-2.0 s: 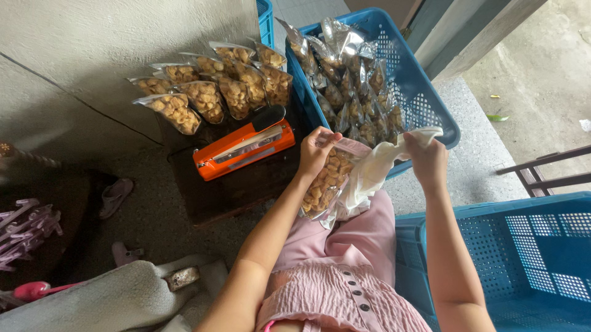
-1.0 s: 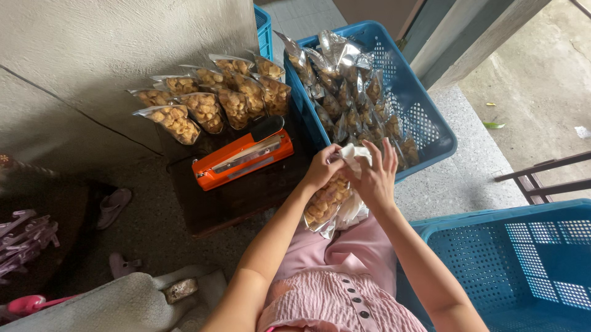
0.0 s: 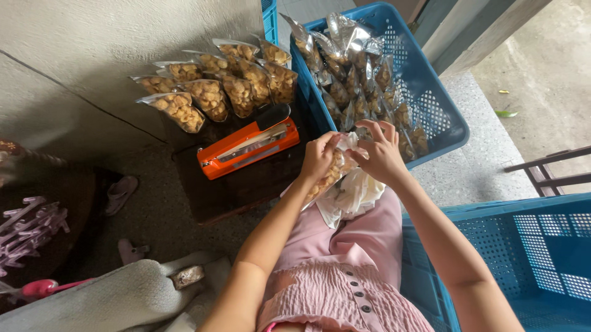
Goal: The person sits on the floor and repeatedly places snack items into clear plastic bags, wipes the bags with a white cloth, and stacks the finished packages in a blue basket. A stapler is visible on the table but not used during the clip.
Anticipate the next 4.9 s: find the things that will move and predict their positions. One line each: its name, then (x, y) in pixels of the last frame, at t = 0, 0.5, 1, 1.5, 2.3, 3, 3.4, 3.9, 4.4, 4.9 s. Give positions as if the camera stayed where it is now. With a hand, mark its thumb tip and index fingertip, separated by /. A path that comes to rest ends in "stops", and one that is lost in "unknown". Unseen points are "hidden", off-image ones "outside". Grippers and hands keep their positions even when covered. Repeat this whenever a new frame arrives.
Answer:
clear foil-backed snack pouch: (327, 172) (333, 175) (334, 176) (331, 173) (333, 175) (338, 167) (343, 176) (336, 172) stops
left hand: (340, 136)/(345, 135) (339, 136)/(343, 134) (345, 137)/(347, 136) (334, 129)/(344, 134) (336, 132)/(343, 137) (339, 123)/(342, 133) (353, 140)/(360, 146) (339, 131)/(349, 139) (332, 131)/(342, 141) (335, 131)/(340, 146)
right hand: (350, 156)/(355, 150) (342, 149)/(347, 142) (355, 142)/(357, 113) (367, 159)/(357, 153) (339, 141)/(344, 142) (368, 170)/(370, 159) (361, 154)/(363, 149) (363, 159)/(370, 154) (365, 170)/(376, 159) (381, 157)/(380, 154)

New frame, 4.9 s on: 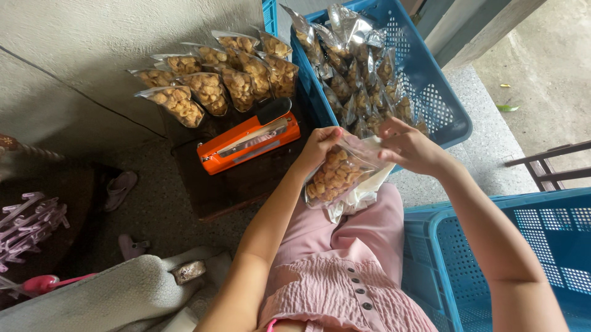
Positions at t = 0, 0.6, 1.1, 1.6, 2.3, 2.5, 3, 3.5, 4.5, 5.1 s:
clear foil-backed snack pouch: (340, 172) (329, 171) (327, 176) (326, 175) (323, 172) (326, 169) (325, 165) (324, 152) (325, 173) (312, 167)
white cloth: (363, 192) (360, 193) (360, 194) (359, 193) (358, 192) (360, 190) (361, 188) (350, 187) (352, 169) (367, 155)
left hand: (337, 128)/(342, 143) (336, 150)/(336, 129) (336, 151)/(338, 142) (337, 152)/(334, 143) (329, 149)/(327, 139) (322, 146)/(320, 136) (310, 136)/(308, 132) (345, 169)/(313, 133) (320, 177)/(322, 171) (294, 172)/(304, 156)
right hand: (384, 154)/(382, 151) (352, 164)/(354, 146) (346, 156)/(350, 144) (350, 153)/(355, 145) (344, 150)/(348, 142) (348, 149)/(351, 140) (350, 146)/(355, 141) (333, 149)/(339, 142) (366, 125)/(346, 118) (385, 140)/(373, 143)

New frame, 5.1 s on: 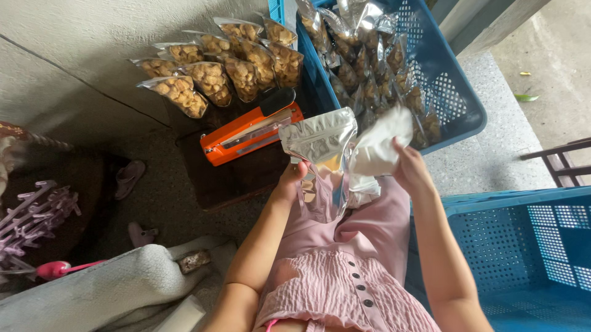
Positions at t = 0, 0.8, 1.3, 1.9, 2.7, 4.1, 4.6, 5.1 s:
clear foil-backed snack pouch: (319, 161) (332, 173) (328, 164) (334, 148) (339, 149) (330, 128) (326, 125) (334, 118)
white cloth: (377, 149) (343, 118) (332, 113) (357, 117) (374, 133) (355, 123) (371, 154) (337, 168)
left hand: (300, 166)/(311, 149) (318, 132)/(333, 123) (321, 130)/(335, 121) (319, 124)/(346, 119) (305, 142)/(332, 124) (321, 121)/(336, 121) (288, 110)/(307, 95) (302, 98)/(332, 94)
right hand: (395, 134)/(383, 137) (326, 154)/(330, 128) (323, 158)/(311, 134) (350, 143)/(350, 116) (379, 148)/(375, 129) (331, 164)/(341, 137) (353, 172)/(363, 145) (325, 205)/(332, 162)

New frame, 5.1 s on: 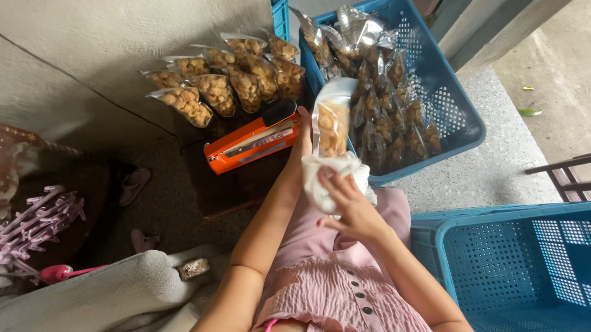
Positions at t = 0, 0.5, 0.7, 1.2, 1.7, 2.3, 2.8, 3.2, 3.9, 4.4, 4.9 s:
clear foil-backed snack pouch: (332, 131) (336, 167) (334, 165) (329, 155) (272, 131) (285, 81) (284, 99) (287, 92) (280, 99) stops
white cloth: (334, 180) (348, 134) (357, 132) (346, 139) (336, 190) (342, 164) (341, 166) (340, 164) (343, 183) (345, 189) (363, 151)
orange heat sealer: (254, 141) (254, 141) (254, 141) (254, 141) (254, 141) (254, 141) (254, 141) (254, 141) (259, 142) (262, 153) (254, 156)
left hand: (300, 113)/(329, 108) (305, 152)/(339, 134) (319, 157)/(341, 136) (309, 149)/(334, 134) (238, 125)/(269, 104) (285, 78)/(291, 60) (276, 91)/(279, 80) (270, 85)/(271, 71) (249, 143)/(260, 125) (266, 159)/(267, 132) (327, 88)/(323, 80)
right hand: (323, 217)/(330, 174) (329, 164)/(349, 129) (344, 153)/(363, 125) (325, 167)/(352, 133) (336, 195)/(330, 180) (323, 107)/(347, 68) (300, 97)/(301, 98) (298, 92)/(298, 82) (300, 146)/(304, 111) (306, 155)/(309, 126) (413, 125)/(413, 117)

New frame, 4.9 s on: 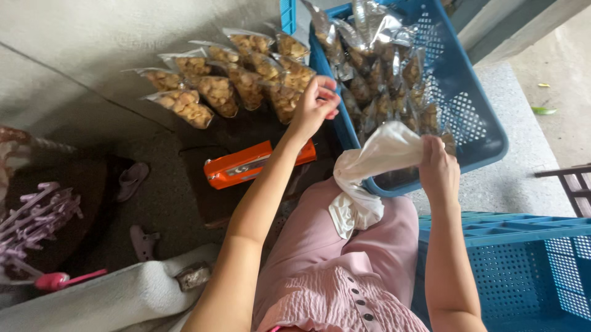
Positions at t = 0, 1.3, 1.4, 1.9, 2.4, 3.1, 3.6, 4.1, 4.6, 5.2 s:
white cloth: (369, 166) (380, 164) (380, 168) (373, 192) (372, 197) (398, 171) (362, 190) (371, 182) (371, 195) (366, 214)
clear foil-backed snack pouch: (383, 29) (406, 40) (395, 76) (333, 194) (335, 203) (334, 203) (333, 209) (349, 221) (344, 226) (345, 216)
left hand: (337, 99)/(333, 89) (405, 25)/(398, 39) (402, 60)/(392, 74) (374, 195)/(366, 188) (349, 162)/(346, 159) (349, 163)/(346, 161) (353, 171)/(355, 160) (355, 176)/(363, 171) (360, 180)/(368, 175) (365, 178)/(369, 174)
right hand: (425, 144)/(426, 135) (428, 151)/(425, 143) (434, 150)/(426, 143) (377, 196)/(379, 176) (376, 180)/(380, 172) (424, 174)/(413, 162) (357, 208)/(363, 191) (364, 189)/(366, 183) (369, 192)/(370, 185) (369, 197)/(369, 183)

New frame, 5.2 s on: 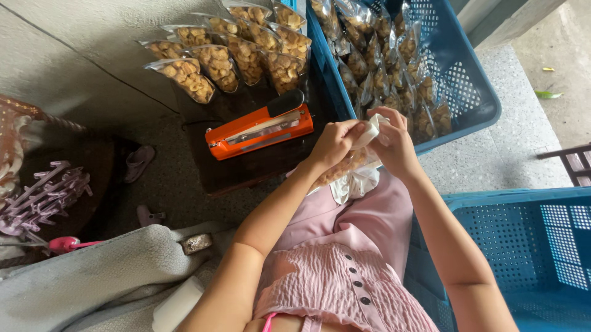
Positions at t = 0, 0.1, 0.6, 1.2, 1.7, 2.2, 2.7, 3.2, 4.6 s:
white cloth: (363, 161) (359, 167) (361, 170) (363, 136) (365, 135) (365, 162) (378, 141) (377, 133) (364, 166)
clear foil-backed snack pouch: (344, 163) (339, 159) (341, 150) (334, 157) (339, 162) (343, 151) (343, 156) (340, 164) (337, 163)
left hand: (361, 126)/(365, 124) (360, 121)/(365, 122) (348, 111)/(347, 119) (349, 111)/(360, 120) (358, 118)/(366, 126) (344, 112)/(349, 121) (340, 122)/(348, 124) (344, 147)/(349, 130) (357, 133)/(356, 125)
right hand: (366, 145)/(365, 130) (367, 142)/(368, 127) (376, 159)/(378, 150) (355, 149)/(366, 128) (356, 153)/(369, 129) (373, 159)/(386, 144) (381, 135)/(394, 120) (380, 161)/(391, 120) (372, 136)/(370, 130)

